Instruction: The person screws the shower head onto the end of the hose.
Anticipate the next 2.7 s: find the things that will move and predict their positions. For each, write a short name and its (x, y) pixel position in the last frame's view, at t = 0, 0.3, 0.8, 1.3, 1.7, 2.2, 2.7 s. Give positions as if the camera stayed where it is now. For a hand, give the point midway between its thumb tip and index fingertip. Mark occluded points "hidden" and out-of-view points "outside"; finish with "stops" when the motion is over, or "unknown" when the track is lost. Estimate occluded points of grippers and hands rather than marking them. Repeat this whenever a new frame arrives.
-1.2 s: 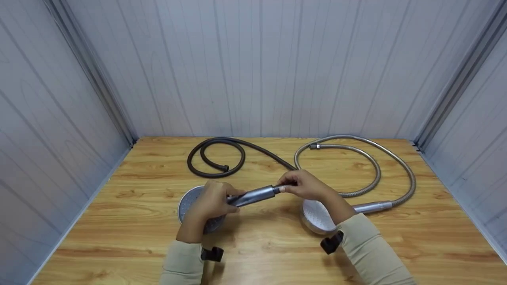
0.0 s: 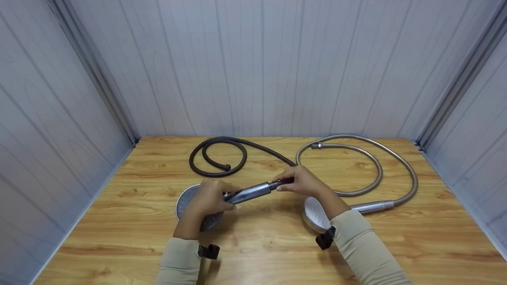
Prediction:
gray shower head with chrome handle: (231, 198) (230, 198) (228, 196) (226, 194) (224, 191) stops
left hand: (236, 196) (235, 196) (233, 194) (231, 192) (229, 191) stops
right hand: (272, 184) (271, 184) (268, 184) (265, 183) (263, 180) stops

